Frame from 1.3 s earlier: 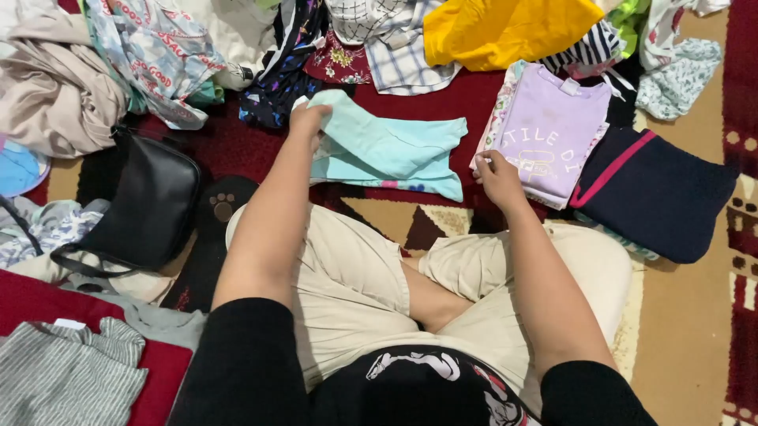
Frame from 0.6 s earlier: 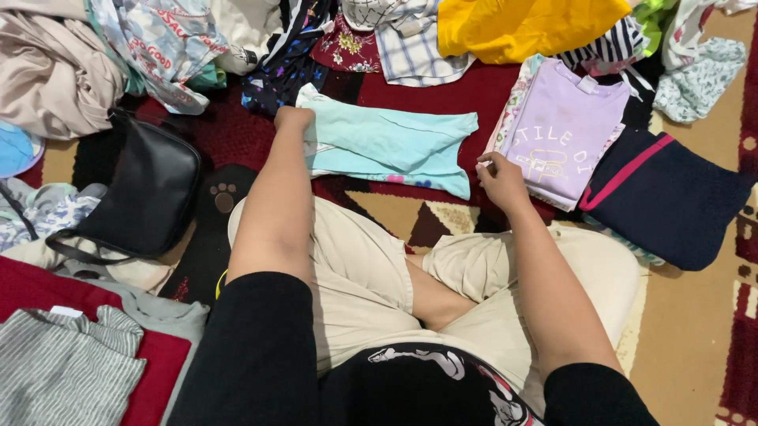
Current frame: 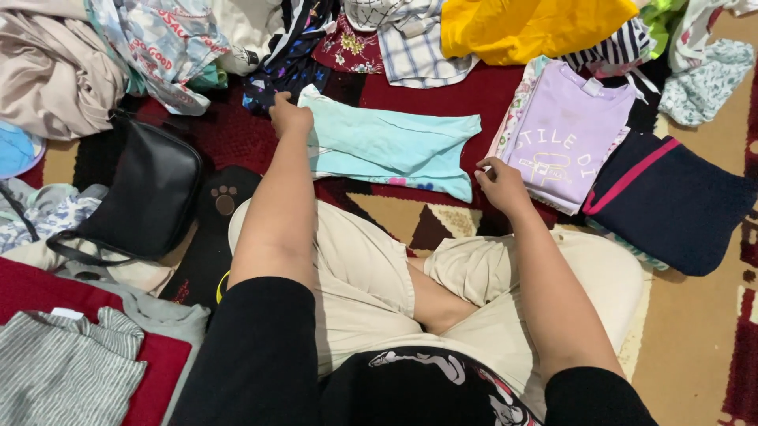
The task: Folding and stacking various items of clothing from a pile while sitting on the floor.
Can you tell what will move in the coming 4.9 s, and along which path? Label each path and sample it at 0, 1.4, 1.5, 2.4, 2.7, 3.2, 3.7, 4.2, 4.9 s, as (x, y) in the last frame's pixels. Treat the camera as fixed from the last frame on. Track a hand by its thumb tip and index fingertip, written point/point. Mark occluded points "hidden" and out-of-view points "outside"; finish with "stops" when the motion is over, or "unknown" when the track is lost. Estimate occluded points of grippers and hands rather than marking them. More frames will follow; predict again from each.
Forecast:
light blue flower-print shirt: (392, 146) (388, 148) (388, 148) (381, 141) (382, 140) (380, 138) (381, 144) (424, 164) (436, 172)
left hand: (303, 109)/(288, 97) (417, 204)/(429, 157) (411, 205)/(438, 160) (439, 186)/(455, 142) (451, 200)/(457, 144) (438, 174)/(454, 144) (439, 159)/(446, 140) (478, 194)/(497, 169) (453, 130)/(451, 119)
right hand: (480, 175)/(480, 169) (480, 159)/(478, 147) (487, 160)/(482, 148) (463, 184)/(470, 180) (465, 188)/(471, 187) (472, 181)/(480, 175) (496, 154)/(473, 162) (504, 152)/(486, 158) (499, 154)/(488, 159)

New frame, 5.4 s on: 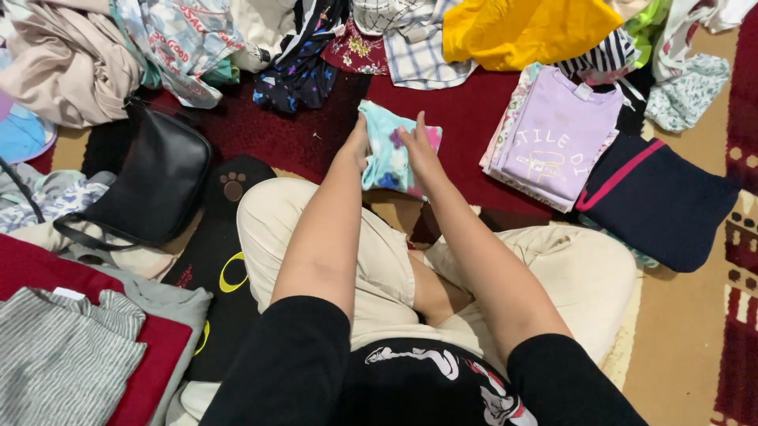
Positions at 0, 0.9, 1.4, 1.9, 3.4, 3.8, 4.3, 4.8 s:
light blue flower-print shirt: (399, 151) (391, 148) (400, 149) (414, 161) (583, 141) (571, 137) stops
left hand: (363, 111)/(376, 126) (348, 112)/(331, 111) (352, 107)/(338, 105) (349, 95)/(337, 91) (386, 111)/(384, 104) (388, 111)/(385, 104) (431, 141)/(429, 136) (445, 188)/(440, 175)
right hand: (399, 126)/(422, 113) (473, 165)/(473, 160) (451, 167)/(451, 160) (451, 153)/(452, 145) (577, 172)/(595, 194) (593, 165)/(648, 159) (536, 161)/(562, 135) (454, 186)/(453, 175)

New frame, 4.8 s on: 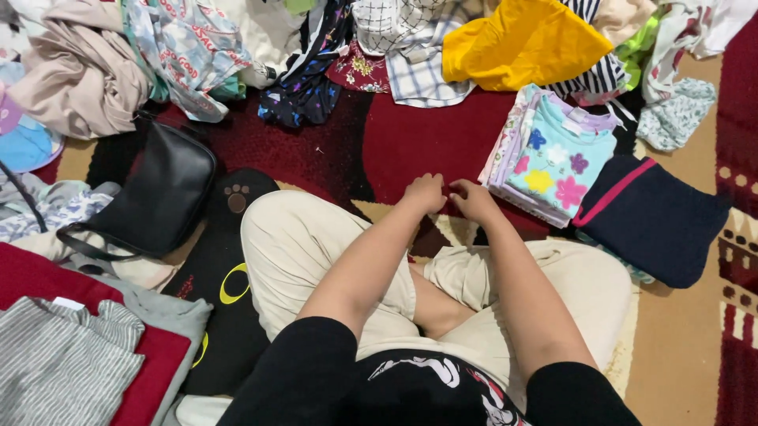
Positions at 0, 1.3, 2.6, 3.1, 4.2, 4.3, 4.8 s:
black star-print unicorn shirt: (304, 80) (315, 59) (409, 160) (422, 177) (425, 156) (424, 157) (419, 162)
left hand: (444, 197)/(438, 186) (318, 112)/(318, 110) (370, 143)/(371, 135) (390, 177)/(388, 169) (405, 126)/(386, 119) (396, 116)/(382, 111) (387, 103)/(387, 102)
right hand: (452, 196)/(451, 186) (455, 190)/(454, 183) (464, 185)/(458, 181) (470, 177)/(468, 169) (492, 167)/(491, 157) (496, 170)/(493, 160) (490, 184)/(493, 165)

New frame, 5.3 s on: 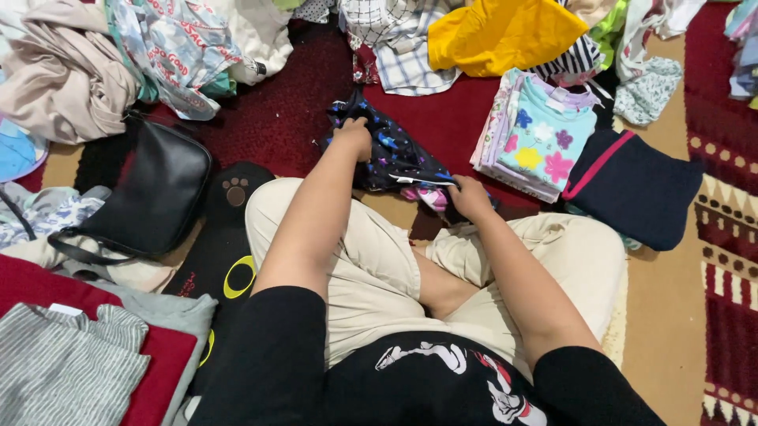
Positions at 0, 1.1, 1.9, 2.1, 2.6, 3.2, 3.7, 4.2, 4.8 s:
black star-print unicorn shirt: (399, 160) (464, 70) (487, 129) (444, 131) (445, 124) (436, 123) (450, 119) (451, 127) (458, 116)
left hand: (365, 163)/(366, 141) outside (511, 262)/(535, 245) (473, 242)/(470, 240) (453, 241)/(448, 235) (435, 239)/(438, 219) (446, 217)/(450, 212) (455, 224)/(464, 213) (432, 176)/(440, 164)
right hand: (448, 187)/(449, 179) (735, 9)/outside (648, 36)/(637, 37) (593, 143)/(607, 127) (510, 167)/(506, 164) (469, 204)/(467, 201) (490, 211)/(486, 202) (464, 241)/(465, 208) (490, 204)/(485, 191)

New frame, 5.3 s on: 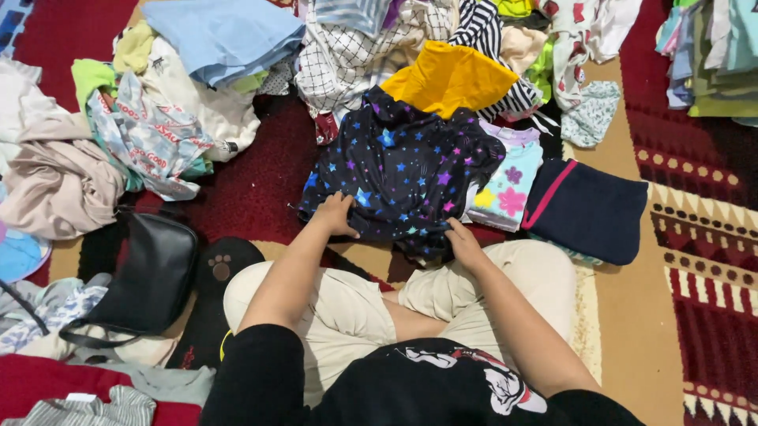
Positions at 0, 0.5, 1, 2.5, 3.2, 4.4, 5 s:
black star-print unicorn shirt: (403, 172) (401, 173) (400, 179) (416, 180) (410, 187) (411, 184) (410, 179)
left hand: (357, 236)/(351, 208) (343, 215)/(339, 212) (349, 238)/(347, 212) (349, 229)/(351, 199) (294, 192)/(302, 180) (322, 201)/(317, 189) (323, 206)/(324, 191)
right hand: (445, 230)/(438, 227) (431, 243)/(439, 234) (439, 242)/(444, 236) (465, 234)/(468, 227) (529, 229)/(530, 218) (501, 214)/(503, 206) (433, 236)/(433, 234)

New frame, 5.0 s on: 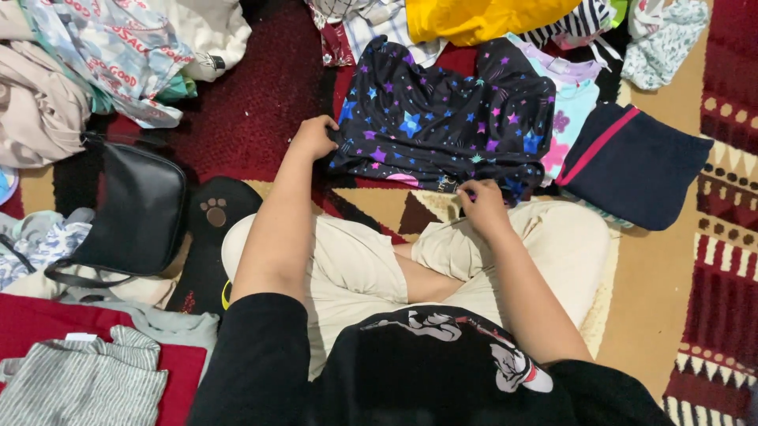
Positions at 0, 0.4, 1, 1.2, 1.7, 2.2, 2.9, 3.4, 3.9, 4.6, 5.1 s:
black star-print unicorn shirt: (441, 124) (440, 124) (444, 123) (454, 130) (576, 253) (458, 185) (361, 130) (354, 146) (355, 118) (362, 124) (351, 132)
left hand: (334, 148)/(336, 130) (333, 142)/(333, 128) (331, 121)/(326, 118) (333, 119)/(328, 114) (346, 285)/(343, 266) (234, 104)/(237, 108) (189, 236)/(178, 239) (246, 205)/(240, 215) (269, 141)/(254, 133) (284, 186)/(266, 180) (240, 186)/(236, 175)
right hand: (459, 193)/(459, 190) (460, 191)/(466, 184) (486, 182)/(490, 174) (554, 176)/(560, 173) outside (702, 73)/(726, 78) (589, 193)/(590, 188) (448, 240)/(449, 234) (464, 125)/(476, 103) (440, 207)/(452, 198) (447, 218)/(450, 218)

